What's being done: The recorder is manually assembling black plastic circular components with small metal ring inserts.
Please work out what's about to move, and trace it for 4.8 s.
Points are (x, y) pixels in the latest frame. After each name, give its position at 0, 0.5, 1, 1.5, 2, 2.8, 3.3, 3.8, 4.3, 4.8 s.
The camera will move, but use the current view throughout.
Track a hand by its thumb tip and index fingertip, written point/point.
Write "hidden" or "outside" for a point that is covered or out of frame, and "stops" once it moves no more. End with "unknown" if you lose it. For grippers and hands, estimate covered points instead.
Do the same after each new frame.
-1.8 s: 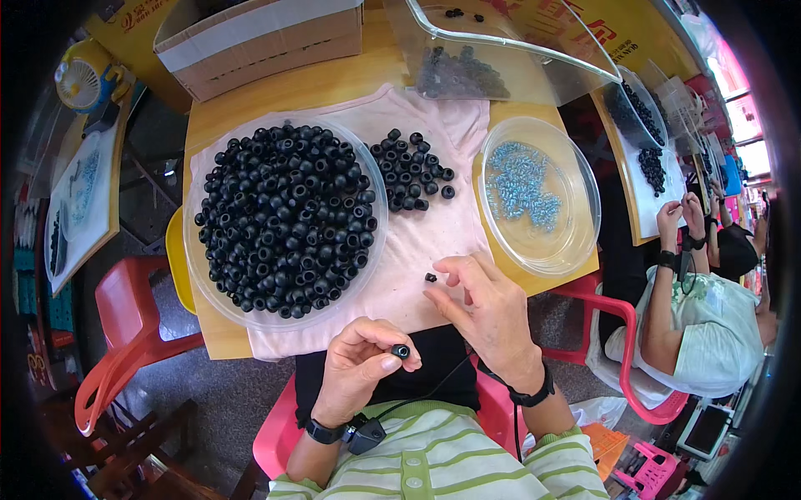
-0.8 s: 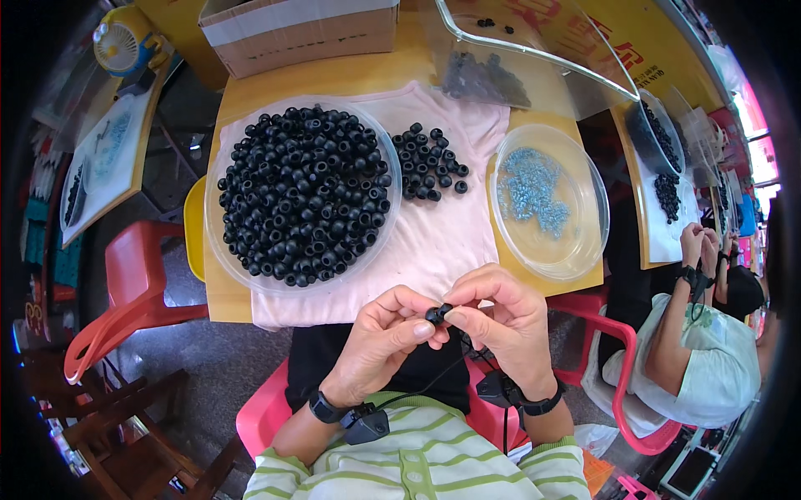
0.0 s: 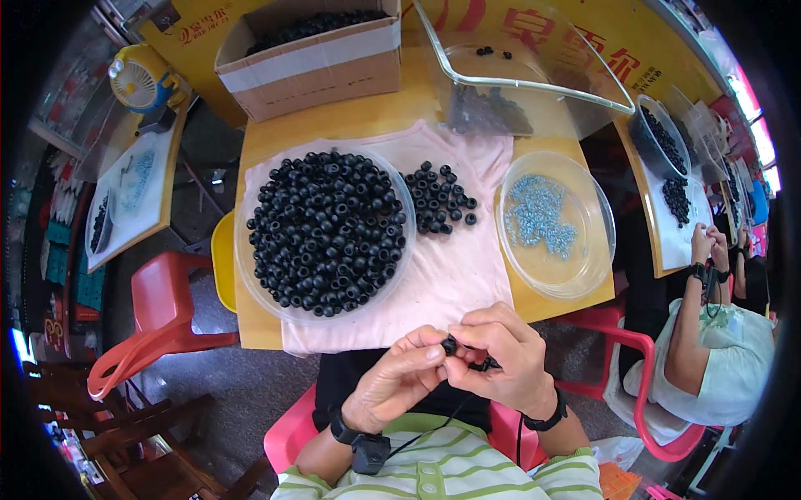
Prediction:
black plastic bead: (448, 345) (472, 155) hidden hidden hidden hidden hidden hidden hidden hidden
left hand: (435, 349)/(443, 343) (379, 296)/(372, 270) (397, 268)/(404, 250) (343, 268)/(342, 251) (320, 297)/(288, 244) (338, 276)/(335, 258) (347, 272)/(347, 263) (332, 324)/(313, 288) (311, 283)/(304, 268) (319, 298)/(304, 275)
right hand: (449, 355)/(457, 333) (475, 180)/(490, 161) (503, 73)/(514, 71) (408, 273)/(411, 259) (349, 260)/(358, 233) (432, 267)/(434, 258) (396, 278)/(402, 270) (372, 304)/(382, 293) (359, 276)/(377, 268) (347, 301)/(366, 294)

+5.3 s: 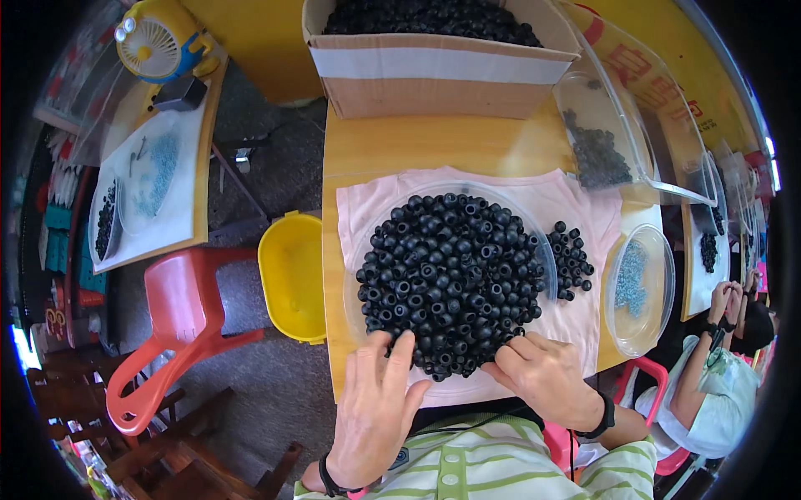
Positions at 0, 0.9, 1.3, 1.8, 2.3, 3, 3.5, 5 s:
clear bowl of black beads: (449, 281) (463, 283) (438, 289) (393, 290) (452, 291) stops
black plastic bead: hidden hidden hidden hidden hidden hidden (524, 341) (584, 371)
left hand: (426, 386)/(413, 339) (469, 201)/(457, 179) (463, 181)/(428, 175) (437, 183)/(415, 176) (550, 356)/(551, 353) (511, 325)/(522, 305) (518, 350)/(522, 354) (577, 378)/(583, 362)
right hand: (491, 371)/(511, 370) (531, 304)/(544, 263) (527, 332)/(540, 272) (555, 358)/(565, 311) (579, 378)/(583, 361) (607, 382)/(610, 370) (637, 327)/(641, 325) (624, 345)/(624, 338)

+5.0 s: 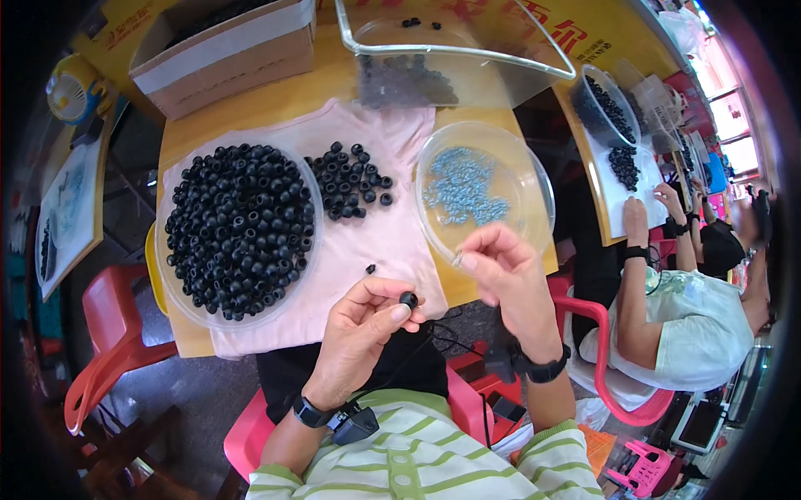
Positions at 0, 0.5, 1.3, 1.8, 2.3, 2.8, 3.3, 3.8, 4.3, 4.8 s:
small black plastic plug: (370, 269) (370, 269) (375, 268) (381, 311) (378, 324) (371, 323) hidden hidden hidden hidden
black plastic bead: (408, 300) (385, 321) (363, 314) (375, 319) (376, 330) (369, 329) (335, 316) hidden hidden hidden
small metal spring: (457, 259) (392, 317) (364, 313) hidden hidden hidden hidden hidden hidden hidden
black plastic bead: hidden hidden hidden hidden hidden hidden hidden hidden (251, 263) (376, 324)
left hand: (398, 307)/(406, 289) (373, 330)/(382, 310) (354, 321)/(359, 304) (365, 331)/(370, 313) (370, 345)/(370, 325) (357, 338)/(358, 328) (325, 328)/(328, 313) (282, 288)/(273, 265) (274, 287)/(262, 272) (377, 333)/(372, 316)
right hand: (461, 260)/(462, 252) (397, 323)/(396, 310) (382, 278)/(383, 266) (392, 313)/(384, 302) (387, 325)/(383, 314) (380, 334)/(375, 314) (344, 321)/(338, 307) (457, 26)/(489, 33) (492, 239)/(495, 231) (470, 234)/(473, 224)

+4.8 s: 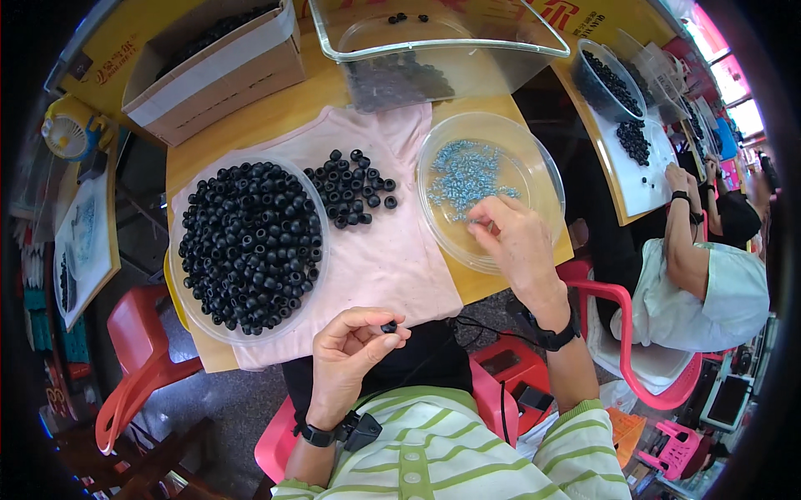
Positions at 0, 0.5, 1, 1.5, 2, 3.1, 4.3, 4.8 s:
black plastic bead: (389, 327) (363, 309) (355, 319) (349, 318) stops
small metal spring: hidden (441, 256) (386, 284) stops
left hand: (391, 337)/(385, 321) (373, 307)/(377, 297) (383, 301)/(374, 279) (385, 298)/(375, 289) (384, 297)/(374, 289) (379, 298)/(375, 287) (375, 299)/(373, 285) (375, 296)/(370, 291)
right hand: (478, 227)/(480, 217) (447, 263)/(449, 249) (395, 286)/(386, 279) (395, 283)/(387, 289) (391, 283)/(389, 294) (394, 285)/(390, 290) (387, 290)/(384, 291) (387, 294)/(389, 294)

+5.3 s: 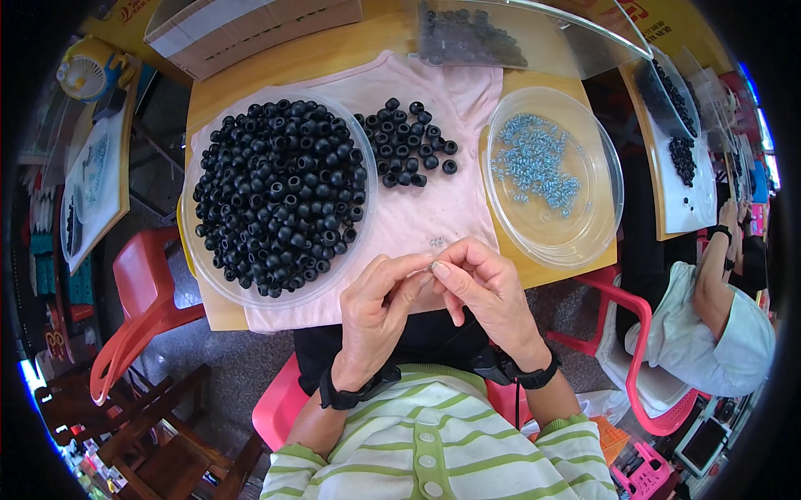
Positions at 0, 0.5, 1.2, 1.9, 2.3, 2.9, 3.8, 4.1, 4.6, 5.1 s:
black plastic bead: (387, 299) (384, 289) (402, 291) (409, 303) (423, 309) (414, 309) (395, 316) (349, 323) (352, 330) (367, 336)
small metal spring: (433, 266) (428, 264) (443, 274) (458, 284) (449, 313) (435, 314) (395, 315) (350, 323) (354, 330) (369, 336)
left hand: (424, 277)/(424, 254) (416, 269)/(411, 259) (410, 312)/(415, 275) (403, 311)/(410, 285) (410, 314)/(420, 291) (400, 317)/(411, 293) (383, 328)/(389, 301) (340, 335)/(343, 310) (345, 341)/(345, 318) (359, 345)/(360, 324)
right hand: (441, 266)/(436, 271) (439, 275)/(444, 266) (451, 272)/(447, 258) (466, 294)/(469, 281) (458, 318)/(463, 307) (442, 318)/(447, 307) (410, 330)/(399, 311) (384, 302)/(375, 278) (360, 217)/(363, 214) (355, 220)/(361, 225)

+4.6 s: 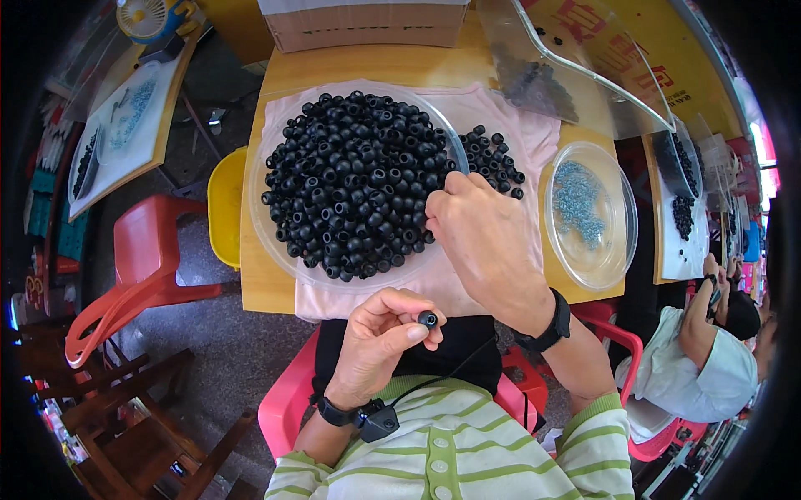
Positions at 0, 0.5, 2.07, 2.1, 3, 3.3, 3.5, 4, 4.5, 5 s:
black plastic bead: (428, 320) (439, 327) (466, 319) (471, 317) (491, 318) (486, 317) (486, 317) (489, 319) (485, 322) (483, 318)
small metal spring: (429, 320) (440, 327) (468, 317) (473, 316) hidden hidden hidden hidden hidden hidden
small black plastic plug: hidden hidden (499, 291) (500, 295) (507, 315) (501, 312) (496, 309) (494, 309) stops
left hand: (420, 330)/(421, 308) (430, 336)/(433, 316) (456, 331)/(459, 313) (465, 325)/(467, 308) (484, 332)/(488, 308) (476, 326)/(483, 307) (470, 325)/(477, 307) (473, 323)/(475, 318) (468, 331)/(468, 321) (470, 329)/(467, 316)
right hand: (439, 220)/(443, 217) (434, 222)/(439, 227) (501, 300)/(505, 287) (504, 304)/(506, 292) (508, 326)/(519, 313) (507, 323)/(514, 307) (504, 319)/(509, 302) (500, 328)/(510, 304) (504, 324)/(506, 308) (502, 318)/(507, 305)

